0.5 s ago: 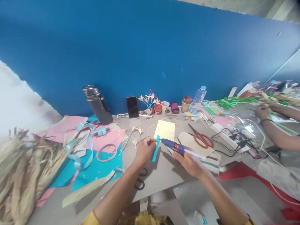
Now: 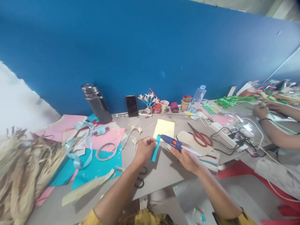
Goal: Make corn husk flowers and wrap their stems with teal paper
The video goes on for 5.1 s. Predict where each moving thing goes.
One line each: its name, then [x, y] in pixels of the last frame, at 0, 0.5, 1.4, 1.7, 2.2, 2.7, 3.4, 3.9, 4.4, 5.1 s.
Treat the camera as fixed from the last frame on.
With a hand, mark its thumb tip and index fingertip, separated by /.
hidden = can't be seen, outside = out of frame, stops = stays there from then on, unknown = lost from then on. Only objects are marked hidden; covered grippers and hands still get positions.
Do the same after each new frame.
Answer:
blue hot glue gun: [173, 142] [176, 136] [176, 146] stops
teal paper strip: [156, 148] [154, 148] [154, 163] [165, 158] [162, 154] [158, 147] [135, 156] [136, 159] [136, 160] [130, 152]
corn husk flower with stem: [140, 130] [140, 130] [140, 130] [140, 130] [139, 124] [102, 125] [123, 135] [130, 135] [132, 136] [128, 139]
left hand: [156, 144]/[156, 145] [157, 144]/[154, 145] [150, 156]/[148, 159] [139, 148]/[137, 151] [142, 143]/[140, 147] [113, 148]/[111, 147] [125, 163]/[125, 162] [131, 163]/[130, 164] [133, 164]/[132, 165] [124, 149]/[125, 150]
right hand: [172, 149]/[175, 154] [177, 141]/[179, 141] [153, 155]/[154, 157] [162, 151]/[164, 154] [160, 149]/[161, 151] [156, 141]/[157, 142] [132, 150]/[131, 147] [133, 152]/[133, 152] [134, 153]/[134, 154] [130, 156]/[132, 156]

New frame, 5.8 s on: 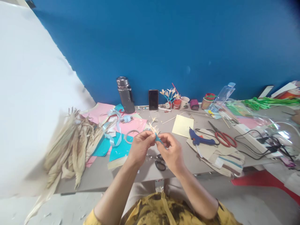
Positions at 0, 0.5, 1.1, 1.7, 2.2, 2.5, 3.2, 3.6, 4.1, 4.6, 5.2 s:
teal paper strip: [158, 139] [160, 143] [160, 143] [159, 143] [155, 139] [156, 142] [154, 143] [157, 141] [156, 143] stops
corn husk flower with stem: [151, 129] [151, 130] [150, 130] [149, 130] [148, 132] [147, 135] [145, 135] [148, 131] [146, 133] stops
left hand: [157, 135]/[154, 139] [155, 135]/[153, 138] [155, 134]/[151, 137] [154, 134]/[151, 137] [156, 140]/[153, 139] [155, 140]/[152, 140] [153, 140]/[151, 140] [154, 138]/[152, 138] [153, 139]/[149, 141] stops
right hand: [157, 142]/[158, 140] [160, 141]/[155, 139] [158, 141]/[155, 139] [159, 139]/[156, 140] [161, 140]/[156, 143] [159, 143]/[154, 145] [156, 144]/[154, 146] [156, 141]/[155, 143] [155, 143]/[154, 145] stops

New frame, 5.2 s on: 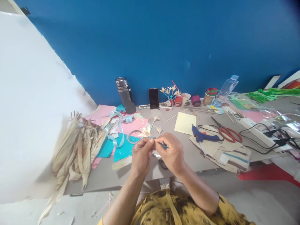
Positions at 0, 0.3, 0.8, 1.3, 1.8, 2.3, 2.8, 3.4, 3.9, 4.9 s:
teal paper strip: [159, 143] [157, 142] [154, 140] [157, 144] [158, 143] [158, 144] [153, 141] [153, 142] [151, 143] [150, 144]
corn husk flower with stem: [146, 133] [144, 132] [147, 133] [144, 132] [145, 132] [143, 134] [143, 134] [137, 131] stops
left hand: [154, 140]/[152, 143] [151, 138]/[151, 142] [152, 139]/[153, 138] [150, 137]/[147, 141] [151, 140]/[152, 139] [151, 139]/[146, 144] [149, 142]/[148, 141] [146, 137]/[141, 143] [144, 135]/[138, 141] [147, 138]/[141, 146]
right hand: [158, 140]/[155, 145] [156, 140]/[154, 144] [153, 142]/[154, 144] [154, 140]/[151, 143] [155, 143]/[152, 146] [153, 143]/[150, 145] [151, 144]/[151, 147] [150, 142]/[146, 142] [148, 145]/[145, 143] [150, 146]/[146, 146]

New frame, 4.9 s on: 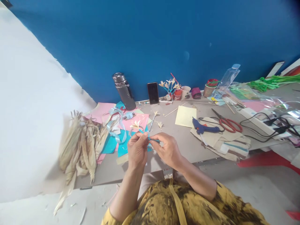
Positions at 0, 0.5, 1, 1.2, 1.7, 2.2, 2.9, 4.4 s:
corn husk flower with stem: [137, 127] [139, 130] [139, 129] [141, 129] [143, 130] [145, 129] [145, 128] [148, 127]
left hand: [148, 133]/[144, 141] [152, 139]/[150, 139] [151, 135]/[146, 139] [149, 135]/[149, 139] [154, 139]/[150, 142] [157, 141]/[155, 142] [158, 139]/[156, 140] [159, 139]/[157, 144]
right hand: [152, 141]/[148, 141] [153, 142]/[154, 145] [153, 140]/[151, 142] [155, 139]/[152, 141] [156, 143]/[154, 147] [157, 143]/[157, 149] [159, 144]/[161, 151] [164, 143]/[161, 147]

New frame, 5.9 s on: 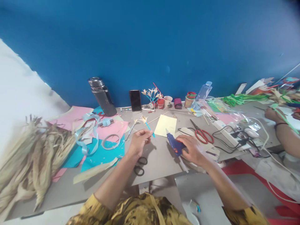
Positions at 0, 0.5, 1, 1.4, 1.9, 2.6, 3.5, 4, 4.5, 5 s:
blue hot glue gun: [175, 144] [173, 152] [172, 152] [173, 152] [173, 150] [179, 139] stops
teal paper strip: [150, 130] [154, 131] [154, 132] [153, 131] [150, 130] [146, 134] [138, 140] stops
corn husk flower with stem: [145, 121] [149, 122] [149, 122] [148, 121] [144, 120] [139, 123] [129, 130] [134, 131] [133, 135] [133, 130]
left hand: [154, 132]/[150, 136] [158, 133]/[154, 138] [158, 134]/[154, 138] [157, 134]/[153, 138] [153, 132]/[150, 136] [148, 138]/[147, 141] [144, 141]/[142, 145] [147, 141]/[142, 148] [148, 143]/[146, 148] [146, 147]/[142, 152]
right hand: [184, 148]/[176, 141] [174, 155]/[172, 149] [175, 154]/[173, 153] [173, 156]/[175, 154] [176, 151]/[175, 150] [151, 148]/[151, 145] [149, 148]/[148, 150] [150, 149]/[146, 149] [153, 148]/[152, 153] [145, 152]/[144, 153]

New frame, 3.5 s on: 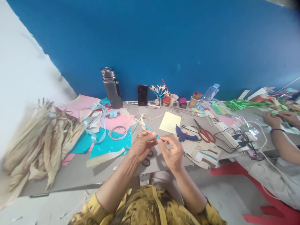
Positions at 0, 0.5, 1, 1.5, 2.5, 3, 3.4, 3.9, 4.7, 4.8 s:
teal paper strip: [150, 131] [150, 130] [150, 132] [148, 131] [159, 116] [142, 117] [135, 122] hidden hidden hidden
corn husk flower with stem: [142, 121] [146, 123] [145, 126] [144, 122] [164, 106] [145, 107] [135, 115] [135, 122] [140, 123] [141, 125]
left hand: [157, 133]/[152, 137] [159, 133]/[152, 139] [160, 134]/[156, 139] [156, 139]/[152, 143] [144, 135]/[142, 138] [141, 127]/[141, 131] [135, 126]/[135, 126] [135, 125]/[135, 127] stops
right hand: [161, 139]/[159, 141] [161, 141]/[157, 140] [163, 140]/[162, 145] [155, 144]/[152, 144] [157, 115]/[158, 121] [148, 123]/[149, 128] [161, 142]/[162, 152] [165, 146]/[164, 148] stops

